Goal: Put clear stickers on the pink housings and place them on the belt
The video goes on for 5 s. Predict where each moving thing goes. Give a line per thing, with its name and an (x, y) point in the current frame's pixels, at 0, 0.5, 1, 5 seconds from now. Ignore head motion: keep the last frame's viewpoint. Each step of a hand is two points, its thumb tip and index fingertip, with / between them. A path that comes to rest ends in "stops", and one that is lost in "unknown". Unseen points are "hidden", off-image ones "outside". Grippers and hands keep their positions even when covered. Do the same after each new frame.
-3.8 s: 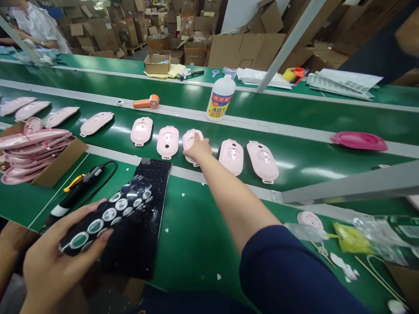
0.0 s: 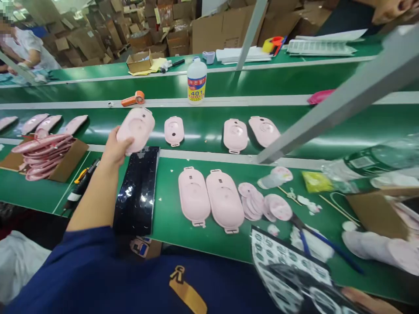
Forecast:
black sheet of round stickers: hidden (352, 306) (266, 282) (181, 193)
pink oval housing: (136, 130) (166, 199) (166, 191) (166, 191)
left hand: (137, 138)/(123, 129) (165, 213)/(150, 196) (236, 278)/(234, 250) (167, 198)/(172, 191)

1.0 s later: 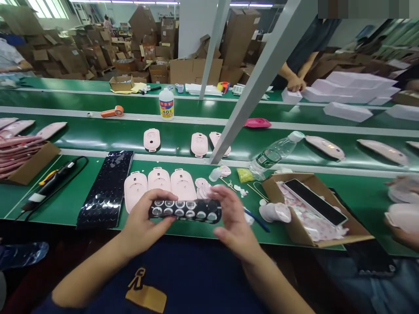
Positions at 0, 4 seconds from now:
black sheet of round stickers: (185, 210) (146, 178)
left hand: (172, 215)/(169, 194) (136, 184)/(140, 177)
right hand: (215, 225)/(218, 190) (159, 172)/(154, 172)

